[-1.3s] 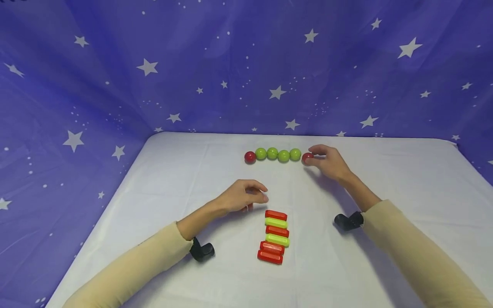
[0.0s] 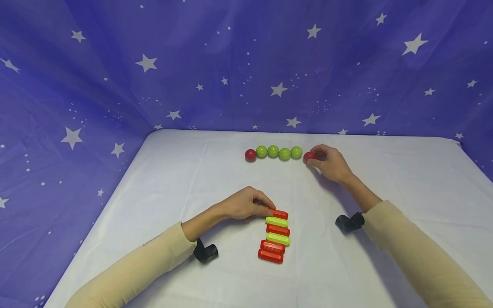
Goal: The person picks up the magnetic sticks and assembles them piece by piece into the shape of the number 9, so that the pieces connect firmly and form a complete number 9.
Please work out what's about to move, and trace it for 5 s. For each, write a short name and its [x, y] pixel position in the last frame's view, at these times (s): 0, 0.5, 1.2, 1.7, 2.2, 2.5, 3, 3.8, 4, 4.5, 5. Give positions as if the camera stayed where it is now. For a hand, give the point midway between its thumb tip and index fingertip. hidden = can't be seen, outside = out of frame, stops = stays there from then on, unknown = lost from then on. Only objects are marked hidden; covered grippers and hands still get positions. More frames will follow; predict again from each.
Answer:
red magnetic ball: [309, 157] [308, 157] [294, 180] [295, 183] stops
red magnetic stick: [277, 214] [277, 214] [278, 214] [277, 214] [278, 213] [277, 212] [275, 199] [277, 182] stops
left hand: [272, 214] [272, 214] [272, 214] [273, 213] [273, 213] [272, 211] [270, 200] [274, 184] stops
right hand: [310, 157] [308, 158] [293, 183] [294, 185] stops

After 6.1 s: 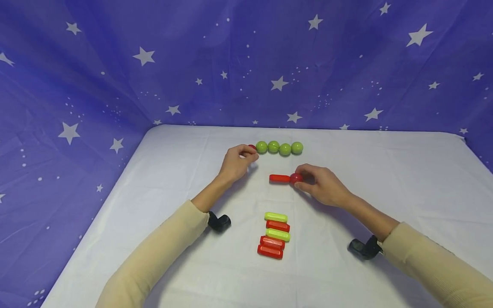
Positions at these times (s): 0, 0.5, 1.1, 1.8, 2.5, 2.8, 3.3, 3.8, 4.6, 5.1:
red magnetic ball: [251, 150] [251, 150] [250, 152] [249, 156] [255, 167] [258, 173] [260, 178] stops
left hand: [256, 155] [251, 148] [250, 151] [251, 153] [257, 166] [260, 174] [262, 178] stops

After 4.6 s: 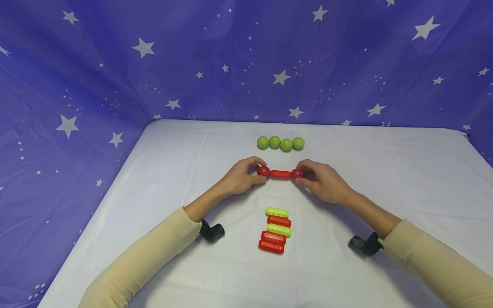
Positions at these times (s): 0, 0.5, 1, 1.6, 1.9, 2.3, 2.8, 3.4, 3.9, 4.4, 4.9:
yellow-green magnetic stick: [277, 212] [277, 212] [277, 212] [277, 211] [268, 203] [256, 196] [258, 194] [260, 190] stops
left hand: [265, 174] [264, 173] [275, 191] [277, 211] [268, 204] [257, 195] [261, 191] [261, 186] stops

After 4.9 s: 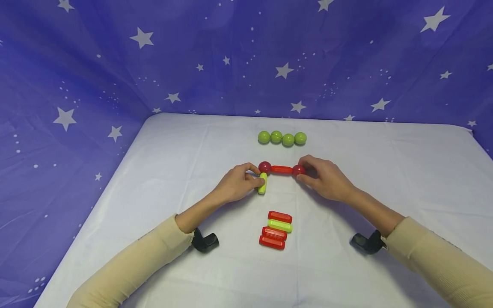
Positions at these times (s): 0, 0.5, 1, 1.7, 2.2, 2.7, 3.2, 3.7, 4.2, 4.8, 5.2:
green magnetic ball: [263, 137] [263, 137] [263, 137] [263, 137] [264, 137] [262, 139] [261, 138] [255, 140] [262, 160] [258, 177] [259, 191]
left hand: [260, 179] [260, 180] [260, 178] [258, 146] [264, 134] [263, 137] [260, 136] [258, 136] [262, 156] [261, 176] [261, 193]

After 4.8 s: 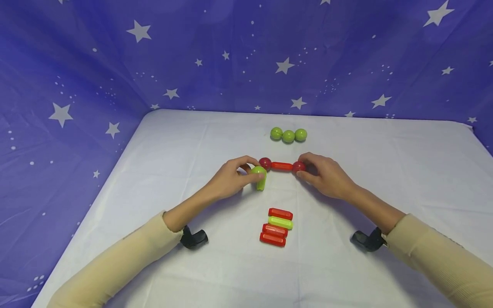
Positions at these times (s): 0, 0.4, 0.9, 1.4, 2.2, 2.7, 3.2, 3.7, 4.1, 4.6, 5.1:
green magnetic ball: [259, 174] [260, 188] [261, 195] stops
left hand: [261, 173] [262, 190] [263, 196] stops
right hand: [297, 171] [297, 171] [297, 170] [297, 170] [297, 170] [297, 170] [297, 170] [299, 179] [283, 211] [279, 212] [280, 215]

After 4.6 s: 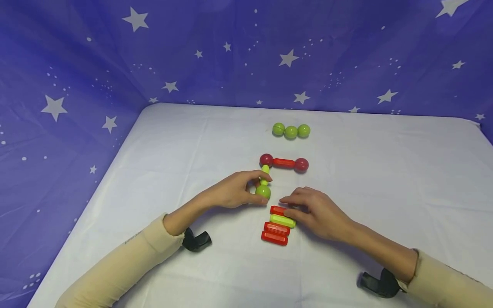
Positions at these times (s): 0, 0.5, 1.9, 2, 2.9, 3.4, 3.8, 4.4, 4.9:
red magnetic stick: [282, 211] [282, 212] [282, 196] stops
right hand: [281, 211] [282, 213] [283, 198] [283, 197] [283, 197] [289, 190] [301, 171] [314, 144] [305, 129]

